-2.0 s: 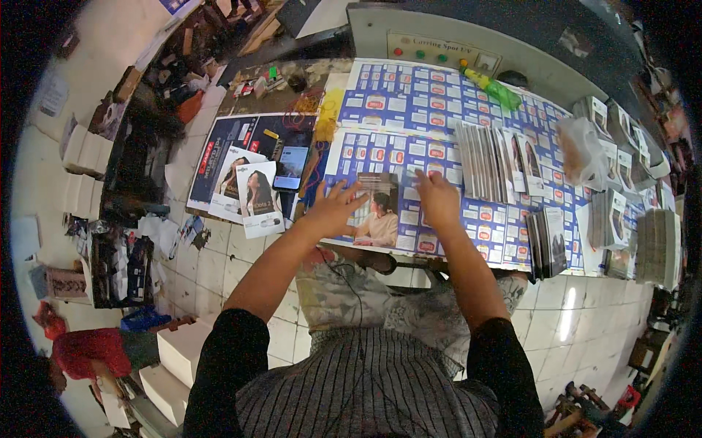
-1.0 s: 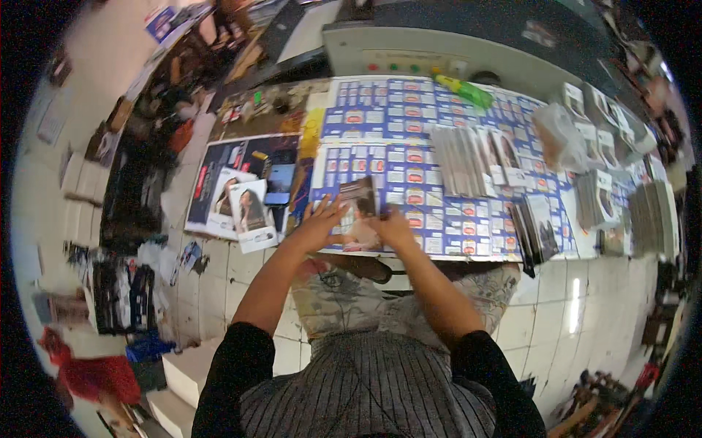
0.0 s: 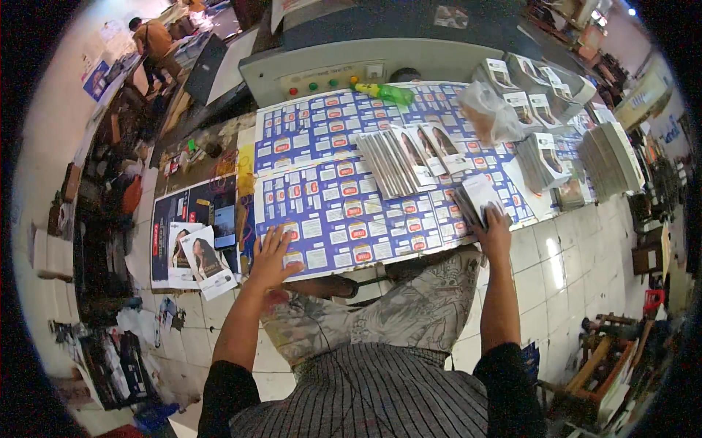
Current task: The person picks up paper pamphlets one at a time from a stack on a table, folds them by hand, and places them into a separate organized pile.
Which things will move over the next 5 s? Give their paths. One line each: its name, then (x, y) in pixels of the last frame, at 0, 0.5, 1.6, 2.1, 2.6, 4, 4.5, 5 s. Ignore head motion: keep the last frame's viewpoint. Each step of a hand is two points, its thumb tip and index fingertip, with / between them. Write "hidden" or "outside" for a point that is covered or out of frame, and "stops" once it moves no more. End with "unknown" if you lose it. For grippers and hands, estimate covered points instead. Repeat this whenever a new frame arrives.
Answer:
printed paper pamphlet: (483, 198) (314, 229) (327, 231) (313, 233) (306, 239) stops
small clear creasing tool: hidden hidden hidden hidden hidden hidden (344, 243) (338, 197)
left hand: (303, 264)/(289, 231) (324, 247)/(328, 236) (316, 242)/(321, 220) (323, 255)/(320, 228) (294, 248)/(290, 226) (307, 265)/(295, 227) (304, 269)/(305, 231) (303, 268)/(304, 231)
right hand: (482, 219)/(490, 204) (335, 255)/(339, 225) (353, 229)/(357, 218) (329, 240)/(327, 217) (314, 254)/(309, 226) (335, 236)/(336, 208) (346, 253)/(336, 230) (340, 207)/(328, 190)

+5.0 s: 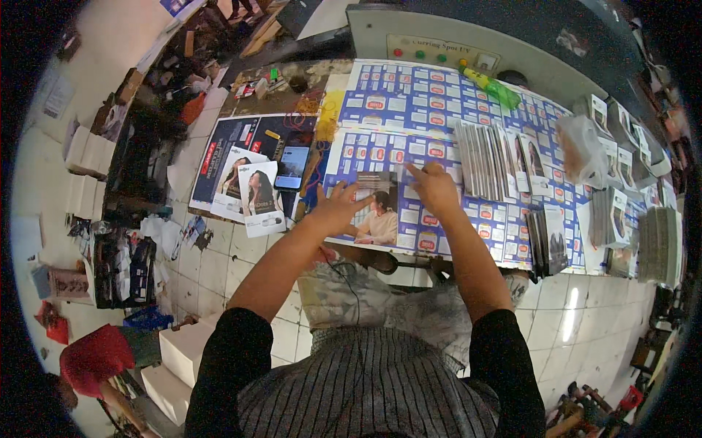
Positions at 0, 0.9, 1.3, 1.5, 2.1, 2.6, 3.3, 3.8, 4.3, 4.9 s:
printed paper pamphlet: (376, 208) (374, 206) (371, 199) (440, 145) hidden hidden hidden hidden hidden hidden
printed paper pamphlet: (555, 238) (555, 238) (555, 238) (555, 238) (555, 238) (520, 223) (378, 206) (370, 199) (392, 206) (403, 208)
small clear creasing tool: (417, 174) (439, 199) hidden hidden hidden hidden hidden hidden hidden hidden
left hand: (356, 233)/(371, 196) (353, 231)/(367, 195) (357, 227)/(360, 194) (359, 227)/(356, 192) (361, 229)/(358, 194) (389, 241)/(388, 205) (363, 209)/(370, 206) (360, 208)/(372, 208) (374, 205)/(365, 192) (400, 224)/(401, 199)
right hand: (415, 185)/(409, 164) (425, 217)/(422, 198) (385, 210)/(389, 205) (449, 179)/(452, 155) (525, 180)/(540, 172) (513, 252)/(524, 230) (409, 187)/(426, 168) (377, 229)/(394, 199) (423, 212)/(426, 200) (423, 211)/(419, 202)

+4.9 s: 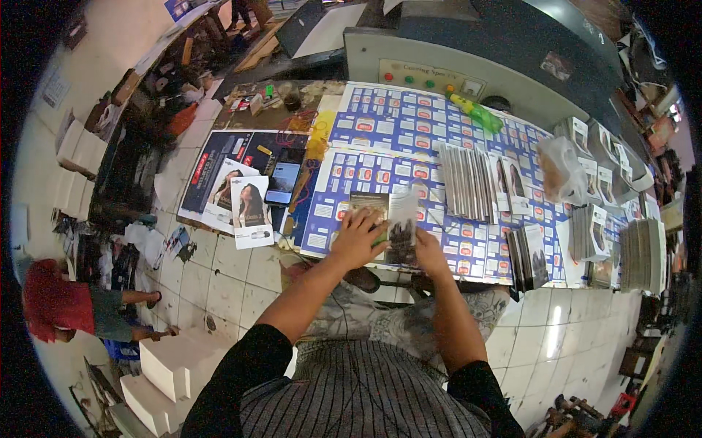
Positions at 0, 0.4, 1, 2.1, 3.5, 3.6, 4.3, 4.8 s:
printed paper pamphlet: (387, 227) (366, 228) stops
small clear creasing tool: hidden hidden hidden hidden (410, 181) (398, 195) (392, 221) hidden
left hand: (384, 243)/(385, 219) (346, 232)/(346, 210) (348, 244)/(346, 209) (346, 251)/(346, 210) (346, 254)/(359, 214) (344, 254)/(357, 214) (345, 253)/(360, 214) (345, 249)/(353, 215)
right hand: (406, 230)/(402, 221) (378, 234)/(379, 215) (358, 243)/(364, 218) (360, 240)/(364, 217) (409, 190)/(402, 172) (401, 198)/(392, 180) (398, 234)/(386, 218) (380, 226)/(397, 203)

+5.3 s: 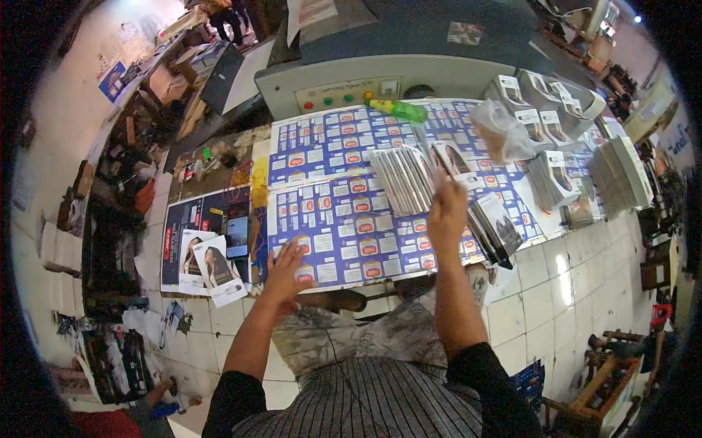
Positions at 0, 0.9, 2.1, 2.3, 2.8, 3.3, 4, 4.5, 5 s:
printed paper pamphlet: (500, 222) (469, 222) (334, 248) (331, 245) (335, 247) (330, 250) stops
left hand: (316, 283)/(302, 246) (339, 282)/(328, 246) (317, 246)/(305, 236) (320, 245)/(308, 232) (336, 261)/(334, 238) (343, 268)/(336, 239) (317, 262)/(309, 239) stops
right hand: (428, 197)/(429, 176) (466, 257)/(468, 231) (368, 251)/(368, 242) (363, 250)/(363, 241) (367, 251)/(371, 237) (349, 249)/(346, 236) (328, 264)/(324, 243) (329, 261)/(324, 237) (333, 262)/(329, 236)

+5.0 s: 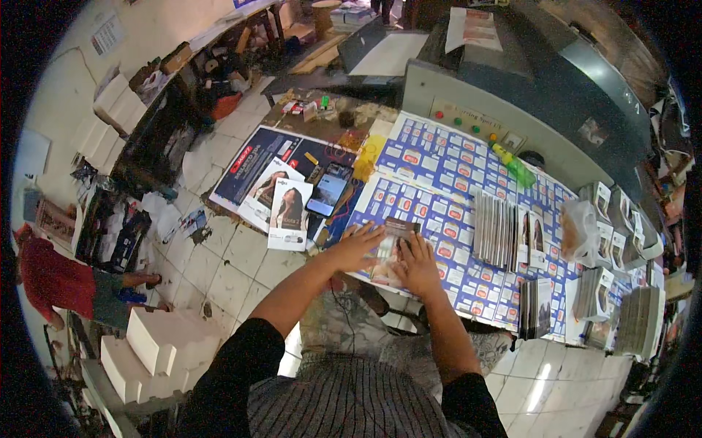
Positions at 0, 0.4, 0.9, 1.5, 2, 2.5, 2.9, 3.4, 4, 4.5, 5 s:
printed paper pamphlet: (395, 251) (395, 251) (396, 251) (395, 251) (395, 251) (393, 252) (392, 250) (389, 250) (390, 251) (389, 248) (531, 213)
left hand: (376, 257)/(382, 231) (373, 244)/(379, 225) (374, 266)/(382, 232) (373, 266)/(382, 231) stops
right hand: (394, 262)/(402, 238) (394, 262)/(403, 237) (392, 261)/(402, 236) (391, 262)/(402, 235) (389, 262)/(402, 235) (387, 261)/(400, 235) (388, 261)/(400, 235) (431, 263)/(441, 242) (428, 253)/(426, 235) (404, 251)/(424, 236) (520, 237)/(528, 228)

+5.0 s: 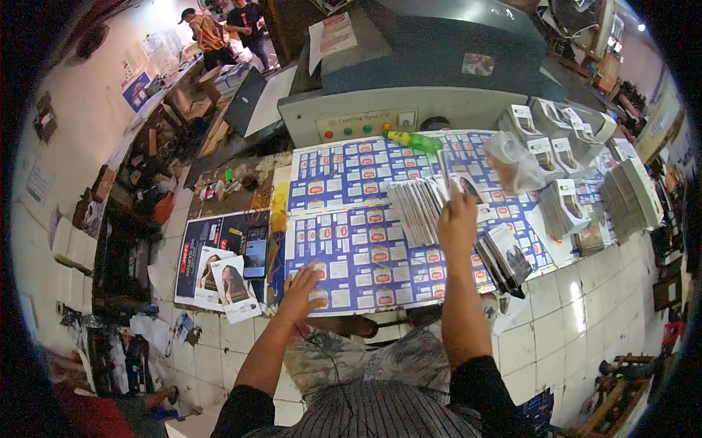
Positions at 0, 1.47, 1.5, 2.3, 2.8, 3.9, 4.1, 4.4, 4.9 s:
printed paper pamphlet: (509, 253) (319, 274) (314, 275) (353, 273) (338, 276) stops
small clear creasing tool: hidden hidden hidden hidden hidden hidden hidden (406, 265) (374, 248)
left hand: (329, 299)/(319, 269) (313, 284)/(330, 278) (306, 284)/(326, 276) (353, 289)/(356, 269) (321, 285)/(321, 269) unknown
right hand: (447, 208)/(451, 196) (341, 300)/(341, 283) (340, 302)/(340, 286) (381, 269)/(375, 267) (349, 293)/(344, 270) unknown

